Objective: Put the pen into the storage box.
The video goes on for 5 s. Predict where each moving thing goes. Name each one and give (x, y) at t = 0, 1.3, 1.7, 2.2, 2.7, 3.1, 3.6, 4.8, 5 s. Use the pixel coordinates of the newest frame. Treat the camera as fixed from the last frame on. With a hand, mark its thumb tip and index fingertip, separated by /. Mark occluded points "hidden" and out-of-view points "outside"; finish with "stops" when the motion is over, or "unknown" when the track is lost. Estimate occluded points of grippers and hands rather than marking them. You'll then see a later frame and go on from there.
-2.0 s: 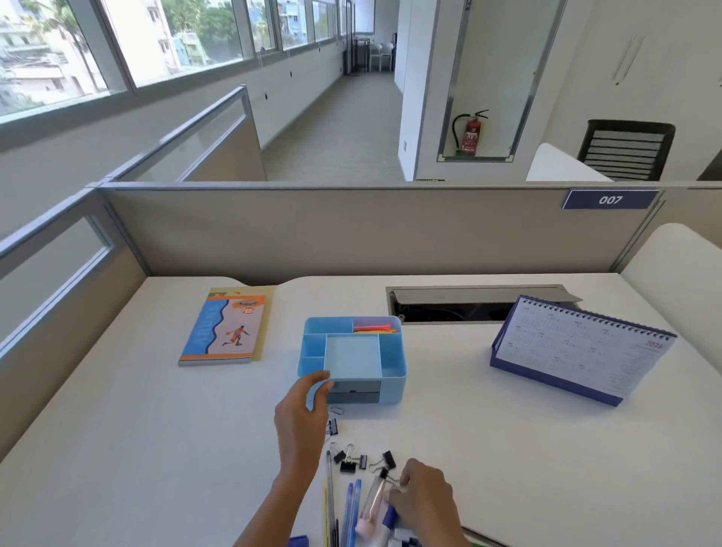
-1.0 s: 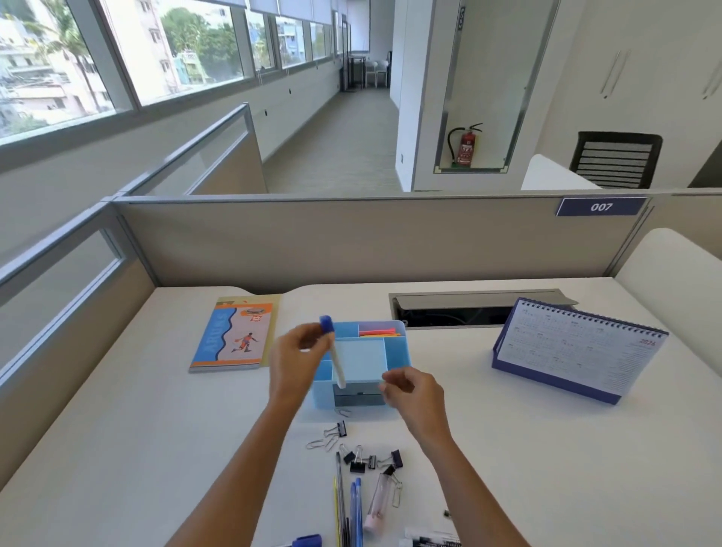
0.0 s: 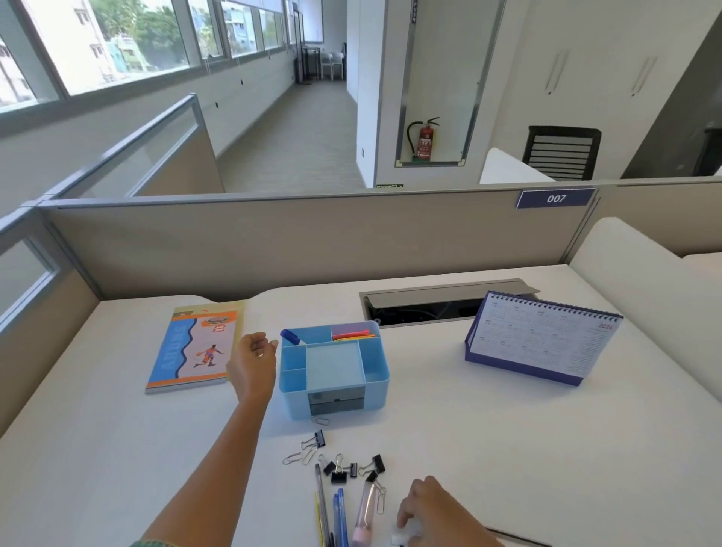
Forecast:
marker with green cap: hidden (365, 445) (306, 426) (225, 363) (261, 353) (278, 337) (292, 347) stops
marker with green cap: outside outside outside outside (405, 538) (401, 521) (406, 480) (253, 351) (261, 336)
left hand: (272, 339)/(263, 338) (337, 438)/(331, 427) (288, 396)/(288, 383) (225, 332)/(227, 322) (246, 326)/(247, 316) (259, 319)/(261, 311) (326, 375)/(333, 362) (268, 341)/(255, 346) (267, 320)/(262, 327)
right hand: (405, 526)/(395, 520) (393, 431)/(393, 420) (354, 447)/(356, 437) (418, 535)/(402, 524) (421, 532)/(403, 531) (411, 517)/(393, 517) (394, 469)/(389, 466) (325, 514)/(315, 517) outside/(285, 542)

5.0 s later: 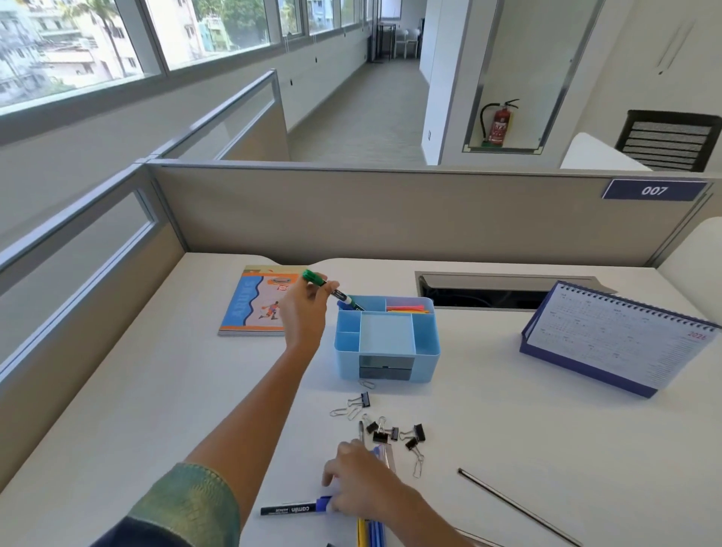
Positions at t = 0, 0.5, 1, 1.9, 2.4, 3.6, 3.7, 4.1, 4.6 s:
marker with green cap: (329, 289) (350, 293) (350, 277) stops
black and white marker with blue cap: (297, 508) (332, 459) (386, 381) (340, 268) (355, 288) stops
grey pen with black cap: (362, 434) (362, 434) (362, 434) (362, 434) (362, 434) (362, 434) (362, 434) (353, 429) (312, 312)
left hand: (333, 279)/(327, 286) (353, 291)/(342, 296) (379, 315)/(379, 311) (336, 261)/(326, 257) (350, 281)/(341, 278) (327, 379)/(330, 369) (331, 395)/(336, 385) (360, 426)/(357, 425) (307, 315)/(306, 314)
right hand: (333, 498)/(328, 479) (357, 455)/(345, 448) (396, 361)/(400, 351) (390, 353)/(389, 351) (389, 347)/(388, 344) (367, 419)/(359, 413) (365, 418)/(358, 409) (371, 399)/(370, 399) (373, 386)/(371, 384)

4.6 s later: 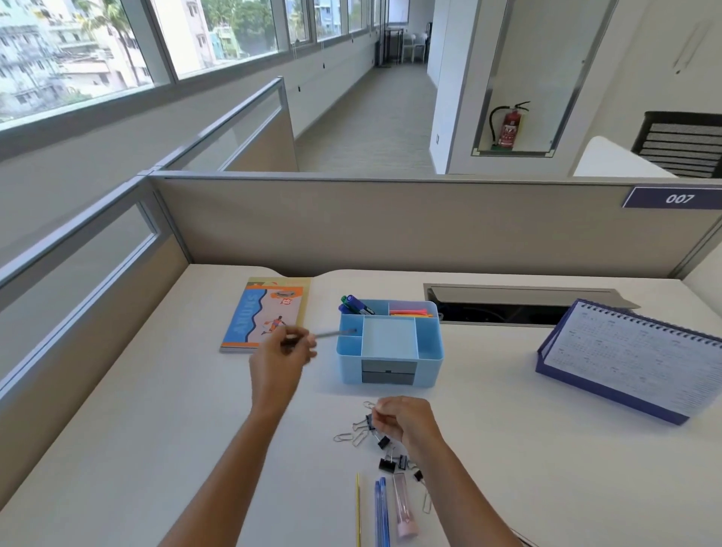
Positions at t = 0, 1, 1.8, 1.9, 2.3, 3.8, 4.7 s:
grey pen with black cap: (314, 336) (340, 332) stops
yellow pen: (359, 513) (347, 497) (322, 298) (329, 298) (338, 317) (361, 330) (361, 330)
blue ballpoint pen: (385, 512) (385, 512) (385, 512) (385, 512) (385, 534) (332, 313) (358, 321)
blue ballpoint pen: (378, 514) (378, 514) (378, 514) (378, 514) (378, 514) (325, 508) (360, 409)
left hand: (308, 338)/(308, 336) (321, 347)/(317, 349) (319, 290)/(309, 294) (327, 286)/(315, 289) (331, 312)/(332, 304) (323, 298)/(318, 300) (331, 400)/(324, 388)
right hand: (379, 412)/(377, 409) (362, 448)/(359, 448) (377, 463)/(383, 466) (377, 484)/(384, 480) (388, 476)/(383, 456) (343, 486)/(331, 475) (367, 412)/(362, 409)

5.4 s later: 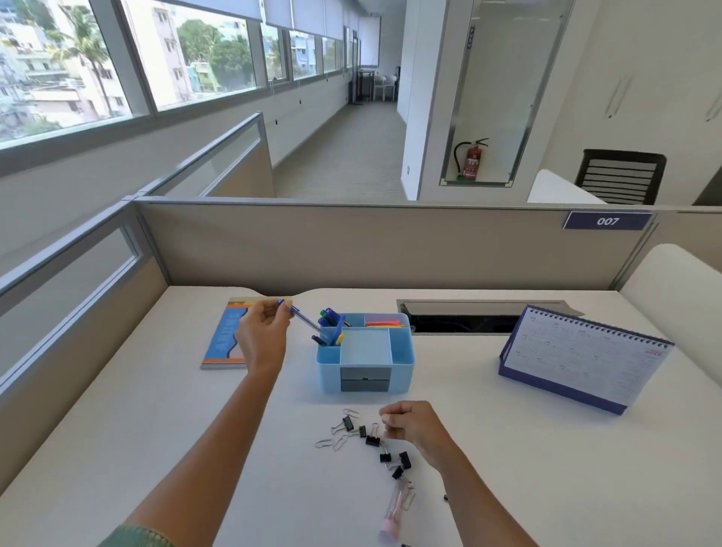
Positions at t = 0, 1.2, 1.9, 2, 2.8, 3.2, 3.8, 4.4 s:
blue ballpoint pen: (305, 319) (326, 334) stops
black and silver pencil: hidden hidden (349, 516) (346, 506) (351, 439) (326, 348) (317, 356) (316, 356)
black and silver pencil: (472, 498) (472, 498) (482, 503) (477, 491) (433, 449) (433, 449) (433, 449) (415, 430)
black and silver pencil: hidden hidden (403, 500) (399, 488) (391, 475) stops
black and silver pencil: (418, 546) (418, 546) (399, 494) (397, 482) (397, 462) stops
clear tube with pink cap: (395, 510) (395, 510) (392, 466) (387, 456) (376, 451) stops
black binder clip: hidden hidden (401, 515) (395, 502) (381, 492) stops

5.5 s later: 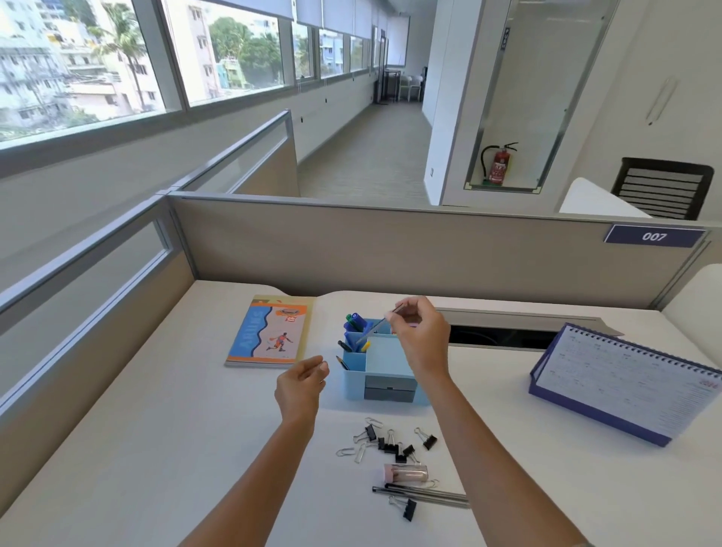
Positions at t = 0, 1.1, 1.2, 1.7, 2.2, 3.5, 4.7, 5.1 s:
black and silver pencil: (378, 324) (356, 346) (356, 346) (356, 346) hidden hidden hidden hidden
black and silver pencil: (420, 497) (422, 494) (425, 495) (417, 412) (362, 360) (340, 357) stops
black and silver pencil: (429, 492) (429, 492) (429, 492) (429, 492) (429, 492) (415, 407) (342, 353) (344, 354)
left hand: (326, 366)/(320, 360) (384, 487)/(388, 472) (382, 490)/(389, 482) (398, 452)/(401, 450) (358, 341)/(362, 341) (406, 386)/(407, 370) (342, 348)/(337, 347) (328, 351)/(324, 345)
right hand: (390, 313)/(396, 311) (447, 405)/(439, 399) (459, 422)/(450, 414) (405, 415)/(404, 410) (359, 369)/(361, 372) (434, 398)/(438, 392) (447, 477)/(431, 480) (417, 467)/(405, 449)

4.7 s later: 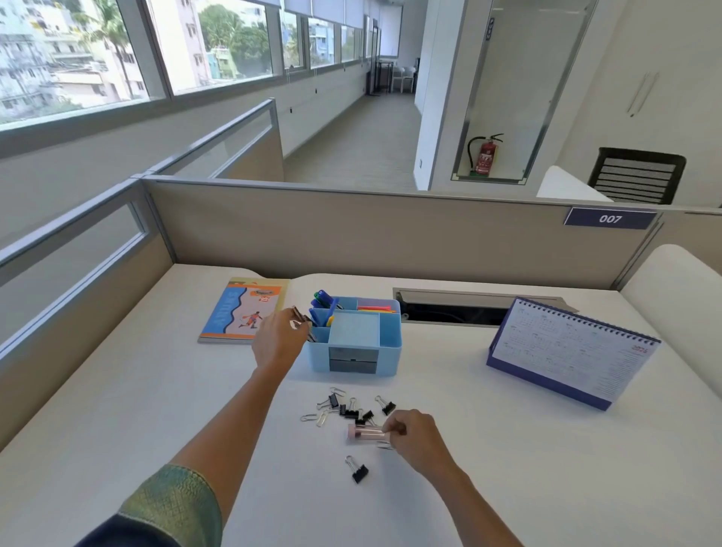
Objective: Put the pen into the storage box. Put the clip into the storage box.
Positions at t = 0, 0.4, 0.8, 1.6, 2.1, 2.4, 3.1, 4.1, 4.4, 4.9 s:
clear tube with pink cap: (369, 433) (357, 432) (346, 370) (342, 324) (336, 328) stops
left hand: (303, 320)/(300, 319) (289, 321)/(286, 317) (291, 358)/(287, 342) (305, 368)/(301, 346) (346, 377)/(351, 375) (355, 372)/(357, 366) (359, 364)/(359, 357) (323, 381)/(320, 370) (323, 382)/(324, 364) (312, 389)/(314, 371)
right hand: (398, 436)/(382, 437) (372, 428)/(363, 413) (342, 369)/(346, 373) (337, 316)/(355, 318) (359, 322)/(357, 326) (359, 340)/(353, 340) (360, 339)/(354, 337) (391, 375)/(389, 369) (380, 372)/(379, 366) (384, 391)/(380, 384)

